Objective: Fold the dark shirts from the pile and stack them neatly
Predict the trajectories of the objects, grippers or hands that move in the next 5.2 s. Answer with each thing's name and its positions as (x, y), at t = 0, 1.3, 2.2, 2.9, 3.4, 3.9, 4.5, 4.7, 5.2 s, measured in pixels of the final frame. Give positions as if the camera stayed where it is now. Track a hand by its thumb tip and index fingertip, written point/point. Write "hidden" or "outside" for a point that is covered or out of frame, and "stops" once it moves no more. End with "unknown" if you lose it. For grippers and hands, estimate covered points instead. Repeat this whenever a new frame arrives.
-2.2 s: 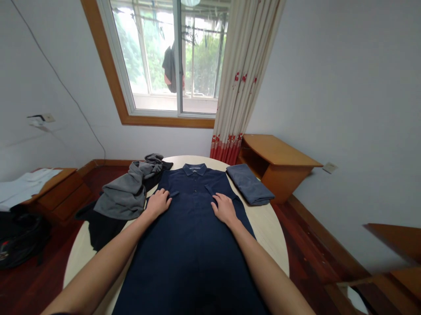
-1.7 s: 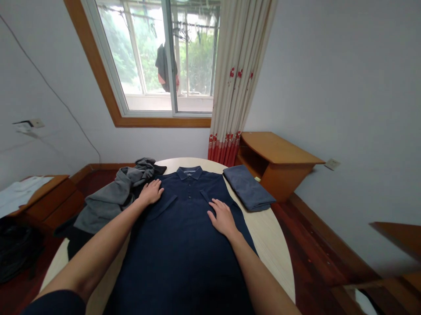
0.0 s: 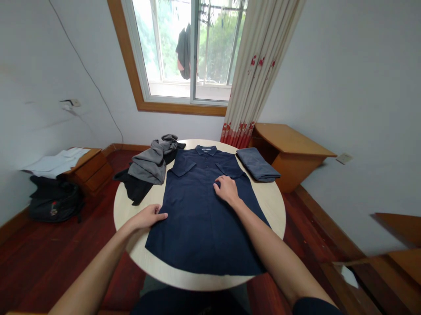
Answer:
navy polo shirt: (203, 197) (212, 194) (212, 181) (213, 186) (212, 187) (210, 186) (210, 188) (209, 187) (206, 188)
left hand: (169, 215)/(160, 216) (199, 170)/(197, 164) (206, 188)/(208, 177) (204, 207)/(207, 206) (215, 206)/(216, 206) (230, 212)/(240, 209) (221, 215)/(230, 215) (215, 217)/(224, 217) (216, 236)/(216, 229)
right hand: (215, 184)/(215, 182) (212, 187)/(212, 181) (213, 180)/(214, 174) (239, 187)/(244, 183) (240, 198)/(248, 201) (239, 189)/(242, 194) (230, 163)/(232, 162) (220, 160)/(222, 156) (206, 168)/(207, 161)

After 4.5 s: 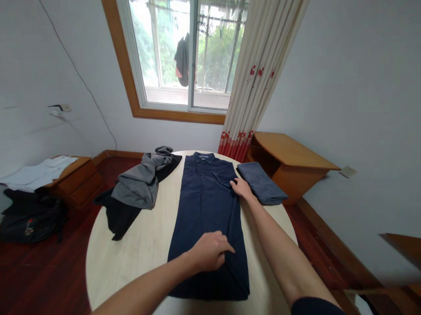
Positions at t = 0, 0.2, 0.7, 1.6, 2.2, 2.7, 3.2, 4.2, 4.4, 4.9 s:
navy polo shirt: (208, 210) (207, 210) (203, 211) (204, 210) (204, 210) (204, 210) (204, 210) (205, 215) (205, 223) (202, 190)
left hand: (221, 255)/(233, 254) (215, 259)/(225, 259) (216, 292)/(216, 278) (209, 243)/(213, 232) (209, 234)/(216, 218) (198, 207)/(201, 197) (195, 182)/(195, 176) (176, 245)/(182, 245) (174, 253)/(180, 255) (182, 181)/(180, 183)
right hand: (230, 181)/(233, 179) (219, 178)/(221, 173) (203, 188)/(205, 179) (210, 201)/(213, 196) (204, 172)/(209, 167) (215, 182)/(216, 176) (215, 199)/(217, 187) (236, 247)/(224, 244) (236, 253)/(230, 257) (220, 185)/(221, 189)

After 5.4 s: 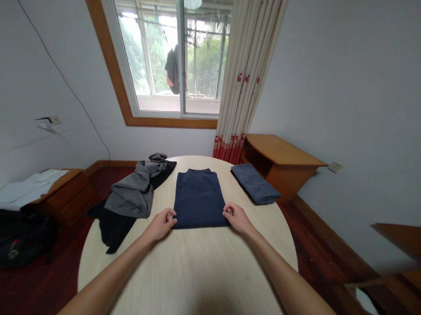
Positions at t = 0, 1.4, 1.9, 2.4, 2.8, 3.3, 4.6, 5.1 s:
navy polo shirt: (199, 199) (202, 234) (201, 233) (200, 228) (200, 227) (200, 227) (200, 213) (199, 200)
left hand: (176, 220)/(175, 217) (180, 198)/(176, 198) (179, 190)/(175, 191) unknown
right hand: (224, 214)/(224, 213) (218, 197)/(219, 188) (220, 193)/(215, 187) (217, 190)/(217, 181) (200, 206)/(203, 194) (206, 198)/(209, 188) (233, 228)/(224, 229) (221, 190)/(219, 190)

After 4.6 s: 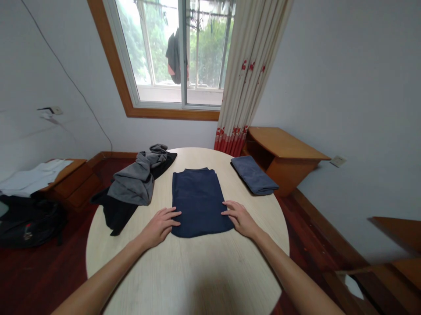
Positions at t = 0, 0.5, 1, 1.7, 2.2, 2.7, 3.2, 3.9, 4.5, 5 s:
navy polo shirt: (199, 201) (198, 188) (197, 193) (199, 202) (198, 203) (198, 201) (196, 201) (196, 201) (191, 224) (191, 211)
left hand: (170, 227)/(180, 227) (176, 179)/(177, 182) (177, 200)/(175, 192) (177, 193)/(173, 193) (179, 186)/(172, 189) (174, 186)/(168, 185) (191, 199)/(190, 188) (190, 211)/(191, 198) (175, 200)/(168, 196) (181, 194)/(178, 183)
right hand: (230, 215)/(221, 216) (220, 180)/(218, 180) (219, 194)/(219, 184) (220, 191)/(220, 184) (217, 183)/(215, 180) (216, 183)/(216, 182) (197, 197)/(198, 186) (206, 203)/(209, 191) (202, 215)/(205, 214) (203, 202)/(207, 185)

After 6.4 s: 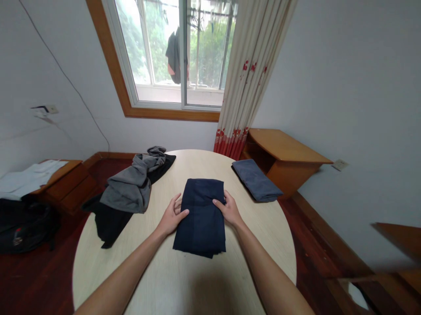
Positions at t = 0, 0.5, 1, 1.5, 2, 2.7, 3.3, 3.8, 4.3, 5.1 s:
navy polo shirt: (202, 215) (264, 169) (254, 178) (265, 179) stops
gray printed T-shirt: (130, 184) (130, 184) (130, 184) (130, 184) (132, 185) (162, 192) (186, 209) (178, 208) (207, 213) (204, 206)
left hand: (189, 210)/(184, 195) (255, 184)/(249, 178) (252, 195)/(247, 191) (200, 174)/(198, 173) (138, 168)/(137, 169) (149, 149)/(155, 151) (156, 196)/(152, 186) (155, 236)/(161, 216) (146, 199)/(143, 179) (181, 250)/(177, 243)
right hand: (213, 199)/(214, 193) (270, 155)/(273, 151) (256, 176)/(258, 173) (228, 194)/(227, 192) (216, 201)/(215, 200) (219, 198)/(220, 190) (253, 180)/(260, 164) (229, 207)/(226, 199) (301, 163)/(311, 157) (233, 209)/(232, 210)

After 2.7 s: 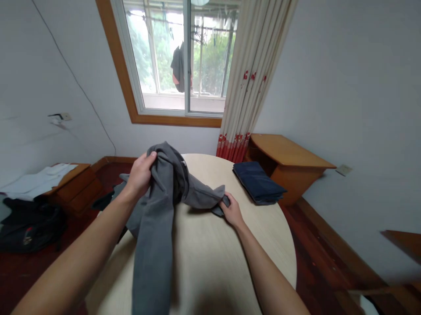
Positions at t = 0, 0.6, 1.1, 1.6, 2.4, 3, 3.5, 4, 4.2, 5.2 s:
gray printed T-shirt: (166, 191) (188, 207) (180, 208) (206, 209) (205, 206) (201, 211) (200, 222) (197, 221) (197, 221) (202, 226)
left hand: (156, 150)/(160, 152) (160, 195)/(156, 186) (158, 233)/(164, 215) (151, 196)/(149, 179) (183, 246)/(179, 240) (160, 259)/(154, 267) (168, 262)/(163, 265) (157, 234)/(160, 219) (158, 235)/(160, 220) (121, 306)/(130, 289)
right hand: (219, 199)/(220, 191) (250, 180)/(258, 166) (229, 207)/(226, 200) (290, 163)/(299, 157) (233, 209)/(232, 210) (253, 247)/(252, 249) (234, 249)/(232, 242) (223, 223)/(223, 212) (225, 228)/(225, 216) (280, 258)/(279, 251)

